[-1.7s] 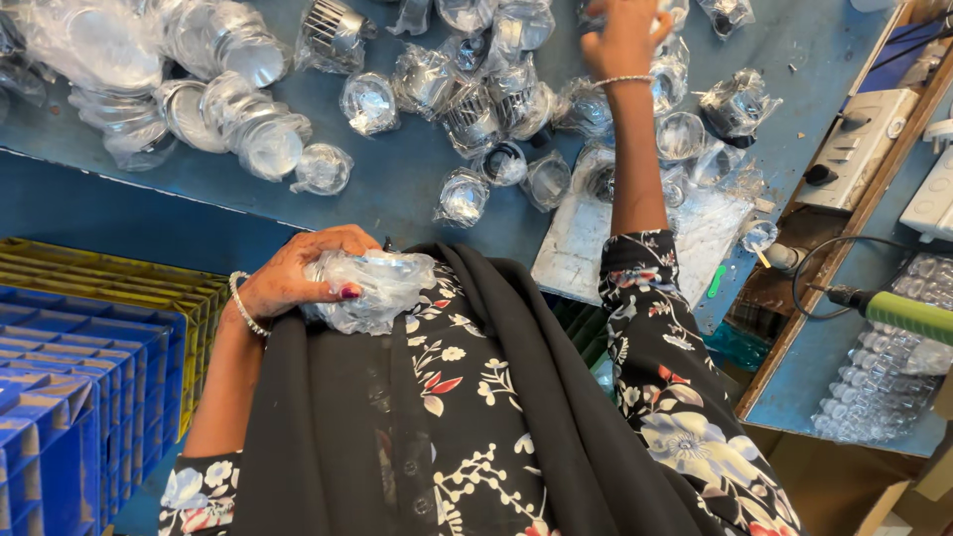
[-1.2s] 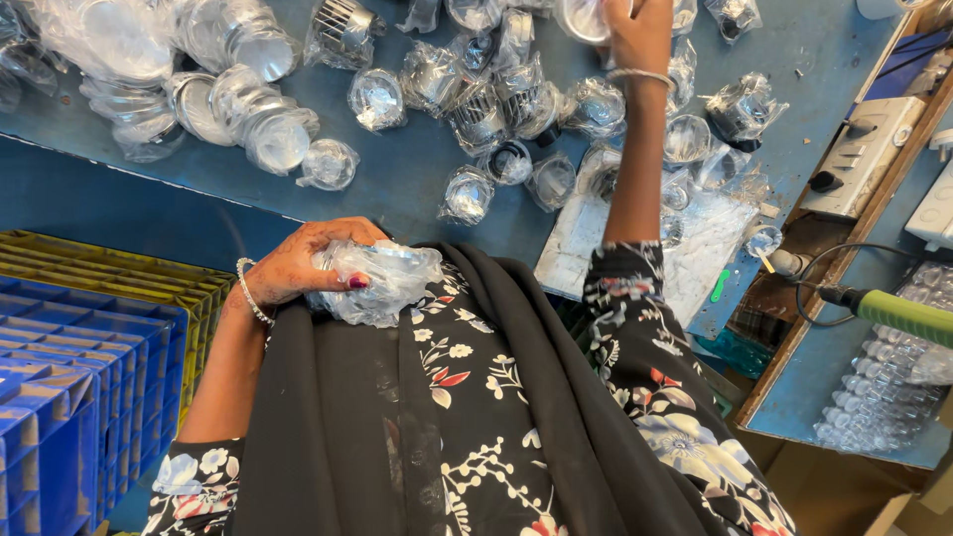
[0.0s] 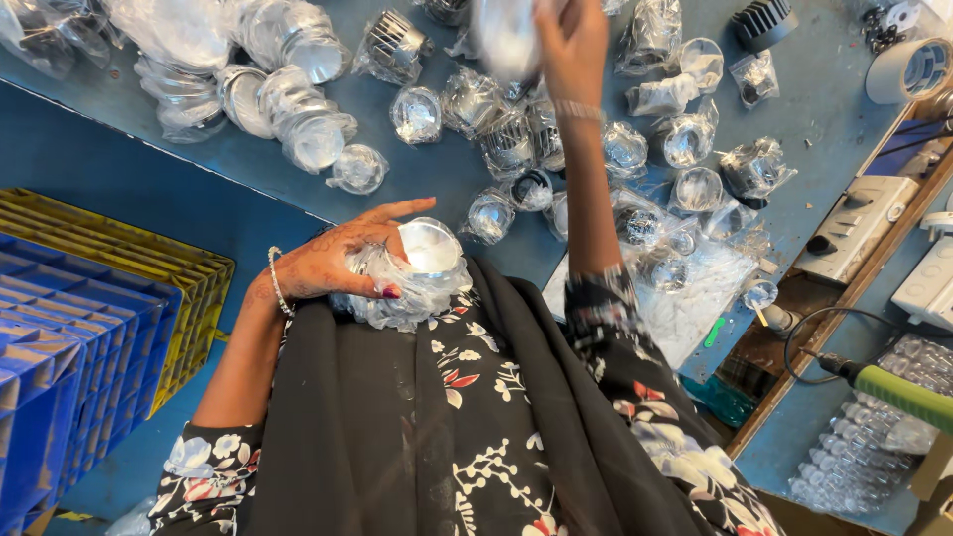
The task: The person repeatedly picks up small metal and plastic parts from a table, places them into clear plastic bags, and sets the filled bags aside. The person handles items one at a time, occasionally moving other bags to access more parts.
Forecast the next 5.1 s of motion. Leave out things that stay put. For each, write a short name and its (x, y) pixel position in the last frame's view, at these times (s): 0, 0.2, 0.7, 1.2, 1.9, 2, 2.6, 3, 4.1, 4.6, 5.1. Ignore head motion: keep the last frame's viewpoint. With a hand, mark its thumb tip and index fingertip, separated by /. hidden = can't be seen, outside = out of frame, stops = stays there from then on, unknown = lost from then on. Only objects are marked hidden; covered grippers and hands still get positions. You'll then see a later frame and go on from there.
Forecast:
stack of bagged silver reflectors: (408, 275) (408, 282) (412, 277) (414, 275) (405, 271) (399, 271) (407, 269) (400, 269) (384, 273) (390, 275) (396, 268)
wide bagged silver reflector: (506, 33) (459, 186) (433, 254) (428, 247) (420, 241) hidden hidden hidden hidden hidden hidden
small bagged silver reflector: hidden hidden hidden hidden hidden hidden hidden (561, 139) (426, 222) (416, 243) hidden
bagged white ring: hidden hidden hidden (599, 46) (626, 73) (626, 73) (626, 73) hidden hidden hidden hidden
bagged shiny metal part: hidden (570, 31) (570, 31) (541, 22) (500, 10) (533, 0) hidden hidden hidden hidden hidden
bagged finned metal housing: (548, 134) (548, 134) (548, 134) (548, 134) (548, 134) (548, 134) (556, 122) (550, 81) (560, 99) stops
left hand: (394, 300)/(397, 270) (398, 297)/(414, 241) (395, 302)/(421, 251) (392, 298)/(418, 245) (389, 295)/(407, 247) (386, 294)/(405, 245) (394, 290)/(414, 248) (383, 292)/(402, 245) (367, 293)/(394, 246) (367, 301)/(396, 251) (375, 295)/(397, 254)
right hand: (527, 7)/outside (470, 173)/(478, 155) (464, 124)/(474, 97) (606, 11)/(616, 23) (494, 16)/outside (521, 5)/outside (572, 135)/(553, 85) (547, 86)/(577, 66) (451, 251)/(446, 226) (451, 252)/(423, 243) (578, 50)/(630, 34)

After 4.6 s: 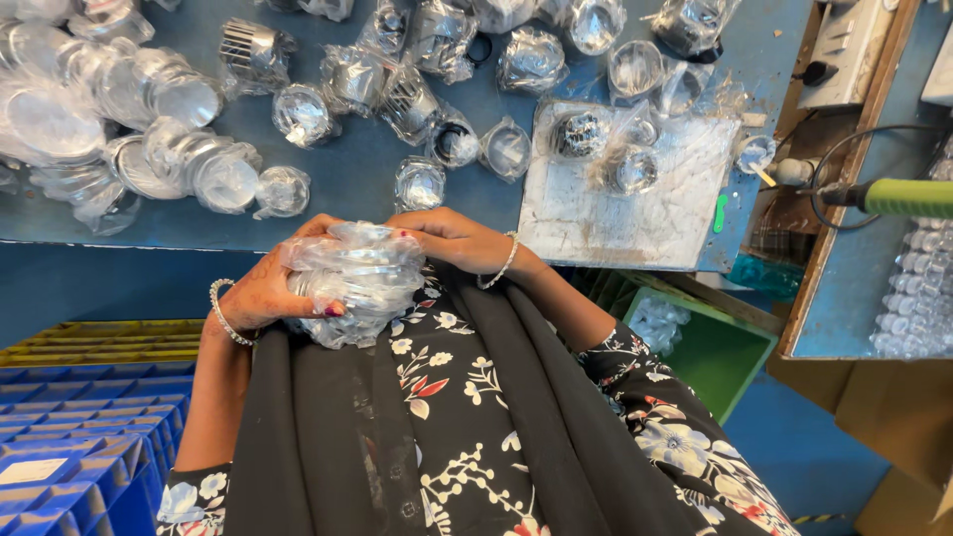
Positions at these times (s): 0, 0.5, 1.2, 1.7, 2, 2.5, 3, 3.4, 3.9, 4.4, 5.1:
stack of bagged silver reflectors: (354, 283) (359, 274) (381, 265) (387, 263) (386, 260) (393, 242) (391, 236) (396, 228) (393, 225) (368, 231) (334, 234)
bagged chrome lamp housing: (354, 79) (354, 79) (354, 79) (354, 79) (354, 79) (354, 79) (354, 79) (354, 79) (354, 79) (359, 63) (443, 35)
bagged black ring: (453, 141) (453, 141) (453, 141) (453, 141) (453, 141) (453, 141) (453, 141) (453, 141) (453, 141) (453, 141) (472, 142)
left hand: (340, 315)/(356, 257) (345, 307)/(357, 260) (363, 296)/(372, 232) (368, 292)/(376, 226) (369, 290)/(373, 221) (376, 271)/(383, 208) (380, 264)/(396, 210) (380, 258)/(398, 199) (373, 257)/(392, 199) (344, 267)/(354, 199) (314, 264)/(329, 196)
right hand: (401, 239)/(376, 239) outside outside outside unknown

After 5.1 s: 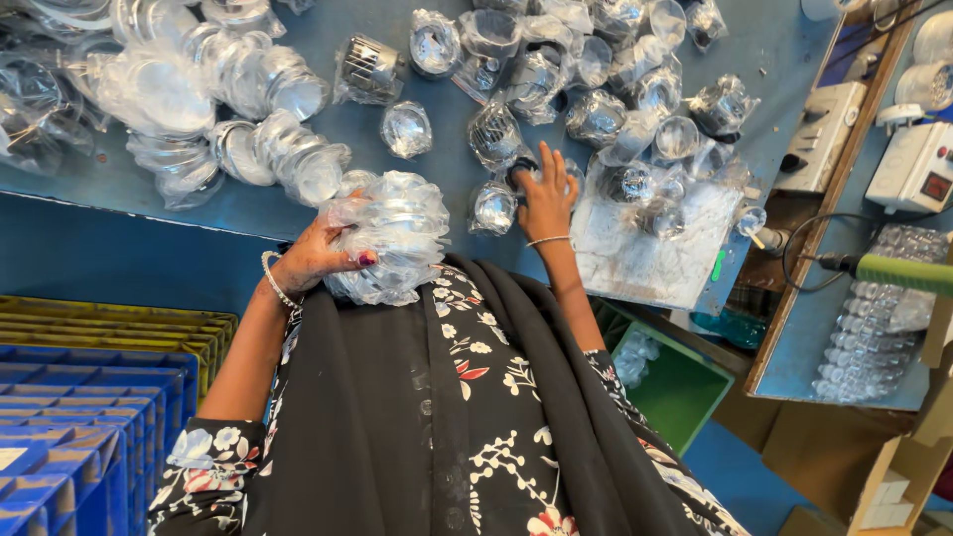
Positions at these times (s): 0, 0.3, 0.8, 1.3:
stack of bagged silver reflectors: (384, 238) (383, 234) (379, 230) (356, 230)
bagged grey ring: (566, 179) (545, 166) (539, 163) (523, 142)
left hand: (367, 265)/(379, 202) (365, 260)/(377, 195) (356, 253)/(364, 187) (329, 251)/(341, 186)
right hand: (527, 201)/(519, 177) (548, 178)/(547, 164) (521, 161)/(531, 150) (499, 136)/(519, 137)

